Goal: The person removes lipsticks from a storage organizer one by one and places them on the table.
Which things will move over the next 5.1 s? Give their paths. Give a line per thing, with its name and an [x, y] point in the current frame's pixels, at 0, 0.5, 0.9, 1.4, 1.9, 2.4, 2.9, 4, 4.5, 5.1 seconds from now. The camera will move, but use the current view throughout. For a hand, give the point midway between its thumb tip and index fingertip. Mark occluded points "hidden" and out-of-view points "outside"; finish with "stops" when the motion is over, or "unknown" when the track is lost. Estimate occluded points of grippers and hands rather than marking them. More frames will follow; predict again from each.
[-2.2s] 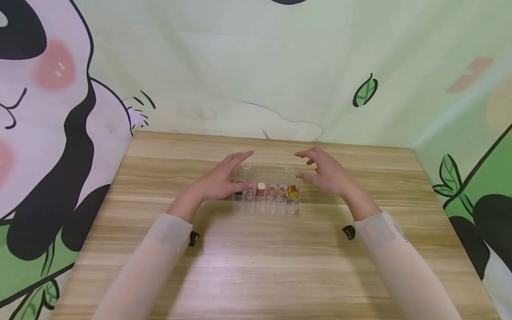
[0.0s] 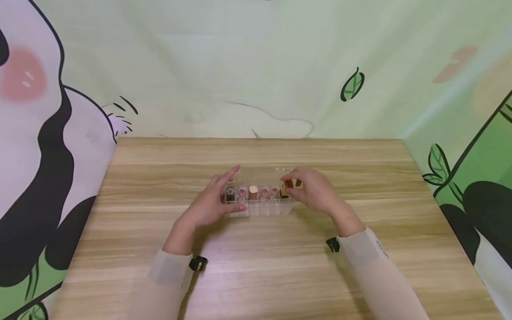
square gold and black lipstick: [286, 188] [287, 185] [288, 182] [290, 175] [294, 168] [302, 165] [308, 164] [308, 170] [303, 175] [300, 180]
right hand: [278, 184] [278, 179] [279, 177] [282, 169] [288, 163] [297, 159] [302, 158] [301, 164] [296, 170] [292, 175]

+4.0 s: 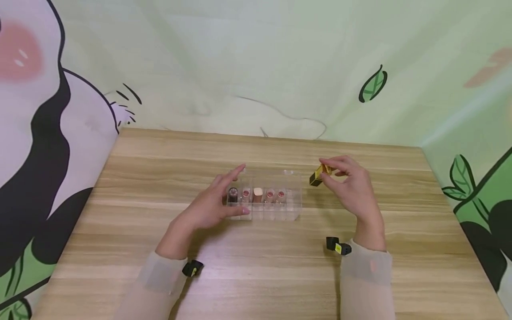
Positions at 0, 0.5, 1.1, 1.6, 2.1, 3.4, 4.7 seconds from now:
square gold and black lipstick: [320, 174] [315, 180] [310, 184] stops
right hand: [313, 167] [307, 174] [302, 178] [297, 180] [296, 180] [292, 175] [273, 189]

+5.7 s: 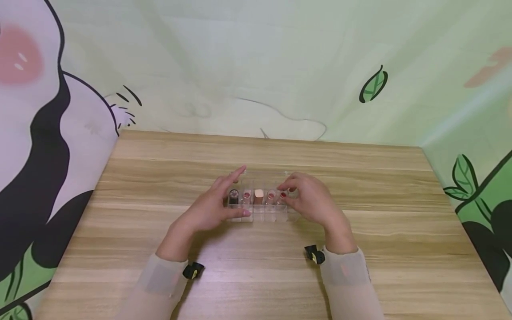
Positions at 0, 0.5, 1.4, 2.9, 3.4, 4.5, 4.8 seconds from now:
slim clear-capped pink lipstick: [282, 196] [284, 196] [287, 188] [305, 174] [309, 172] [318, 173] [321, 174]
right hand: [275, 193] [277, 191] [282, 182] [301, 169] [305, 168] [313, 166] [316, 165]

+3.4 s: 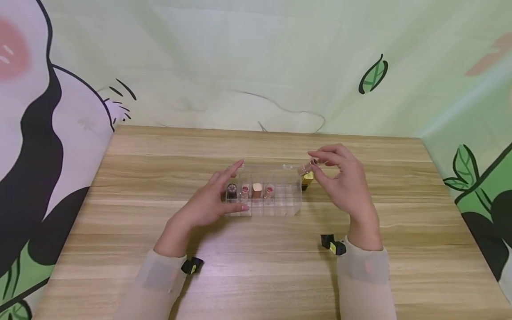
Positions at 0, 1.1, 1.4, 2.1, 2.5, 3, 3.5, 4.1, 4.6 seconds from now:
slim clear-capped pink lipstick: [308, 166] [317, 167] [320, 167] [324, 168] [324, 170] [322, 171] [320, 172] [319, 175] [318, 176]
right hand: [303, 161] [312, 159] [315, 159] [317, 160] [317, 161] [315, 162] [313, 165] [312, 169] [311, 170]

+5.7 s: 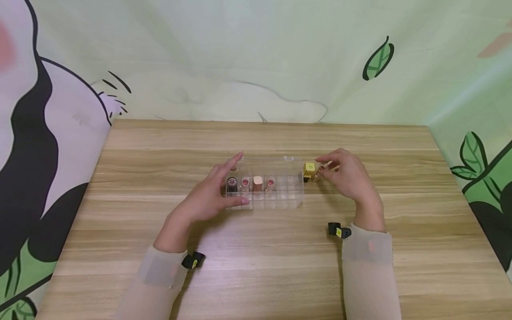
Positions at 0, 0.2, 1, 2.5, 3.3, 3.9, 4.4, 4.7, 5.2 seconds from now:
right hand: [310, 167] [311, 166] [310, 163] [295, 172] [286, 175] [276, 176] [265, 178] [264, 178] [262, 179]

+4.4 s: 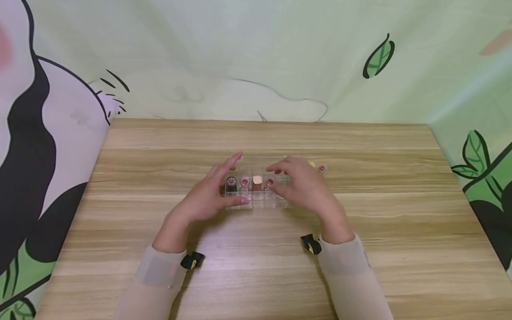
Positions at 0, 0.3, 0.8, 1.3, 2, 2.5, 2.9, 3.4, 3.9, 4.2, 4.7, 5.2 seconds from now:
clear-capped rose-gold lipstick: [270, 183] [270, 183] [270, 182] [271, 180] [273, 180] [274, 180] [275, 179] [277, 177] [283, 174] [284, 173] [288, 170] [292, 167]
right hand: [265, 177] [263, 178] [261, 179] [262, 178] [264, 176] [266, 174] [269, 173] [275, 169] [281, 165] [283, 164] [287, 161] [292, 159]

